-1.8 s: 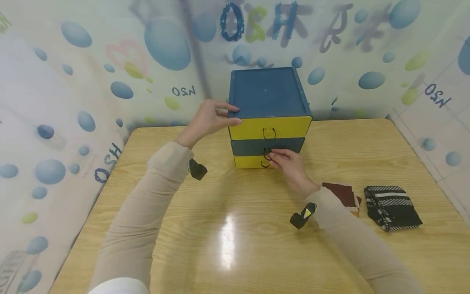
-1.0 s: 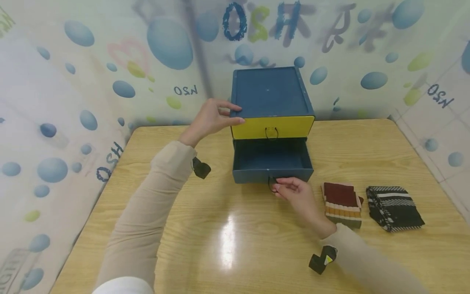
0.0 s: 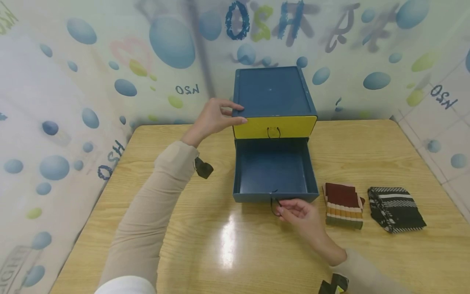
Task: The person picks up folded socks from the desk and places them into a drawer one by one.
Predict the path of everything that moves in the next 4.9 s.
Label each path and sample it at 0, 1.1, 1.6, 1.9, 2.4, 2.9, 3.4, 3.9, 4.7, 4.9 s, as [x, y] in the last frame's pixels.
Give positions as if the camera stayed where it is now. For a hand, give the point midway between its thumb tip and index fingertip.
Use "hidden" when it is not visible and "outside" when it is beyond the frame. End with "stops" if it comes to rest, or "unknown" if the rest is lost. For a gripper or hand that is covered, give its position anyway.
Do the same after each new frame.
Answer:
folded maroon and orange striped socks: [344, 206] [344, 206] [344, 206] [344, 205] [344, 205] [342, 206] [342, 207] [343, 208] [349, 205] [354, 198]
right hand: [276, 208] [338, 181] [337, 186] [337, 187] [336, 189] [335, 190] [336, 190] [337, 191] [346, 187] [352, 180]

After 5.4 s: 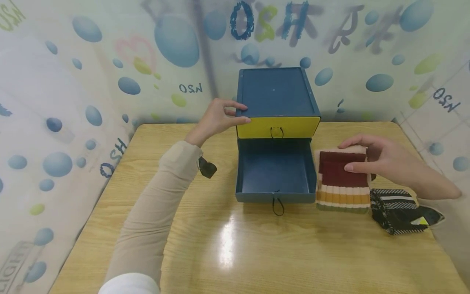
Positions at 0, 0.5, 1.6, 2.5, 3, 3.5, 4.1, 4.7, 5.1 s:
folded maroon and orange striped socks: [343, 180] [294, 161] [265, 170] stops
right hand: [338, 158] [290, 141] [259, 154] [264, 158] [276, 150] [285, 171] [285, 215] [275, 212] [274, 203]

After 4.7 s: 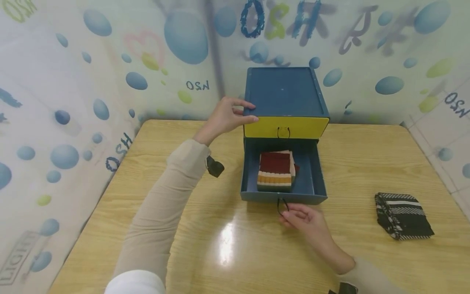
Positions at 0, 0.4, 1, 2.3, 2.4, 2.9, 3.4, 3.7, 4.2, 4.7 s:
blue drawer with loop handle: [283, 197] [282, 189] [282, 164] [281, 146] stops
yellow drawer with loop handle: hidden hidden hidden [277, 160] [277, 161] [276, 164] [278, 185] [279, 196] [282, 213] [281, 213]
right hand: [281, 212] [280, 203] [279, 175] [275, 164] [273, 165] [271, 170] [273, 193] [275, 205] [276, 222] [300, 225]

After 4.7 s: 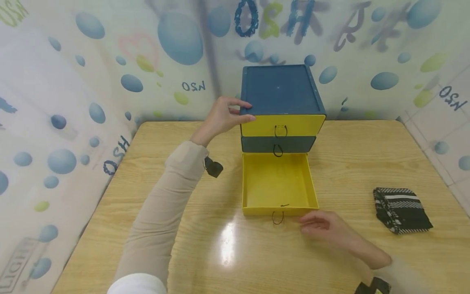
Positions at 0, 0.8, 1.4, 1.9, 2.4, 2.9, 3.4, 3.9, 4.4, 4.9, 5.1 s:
folded black and white patterned socks: [402, 210] [402, 210] [402, 211] [403, 212] [397, 199] [355, 174] [294, 179] [274, 180] stops
right hand: [299, 223] [399, 188] [396, 193] [397, 191] [397, 183] [355, 160] [290, 162] [270, 166] [270, 164] [278, 162] [282, 164]

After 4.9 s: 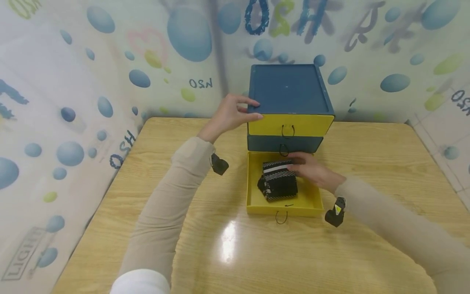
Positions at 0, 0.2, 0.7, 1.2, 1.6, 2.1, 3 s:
yellow drawer with loop handle: [284, 211] [284, 211] [284, 211] [284, 210] [284, 207] [281, 182] [280, 159]
right hand: [284, 161] [288, 164] [291, 224] [280, 220] [278, 215] [275, 188] [275, 163]

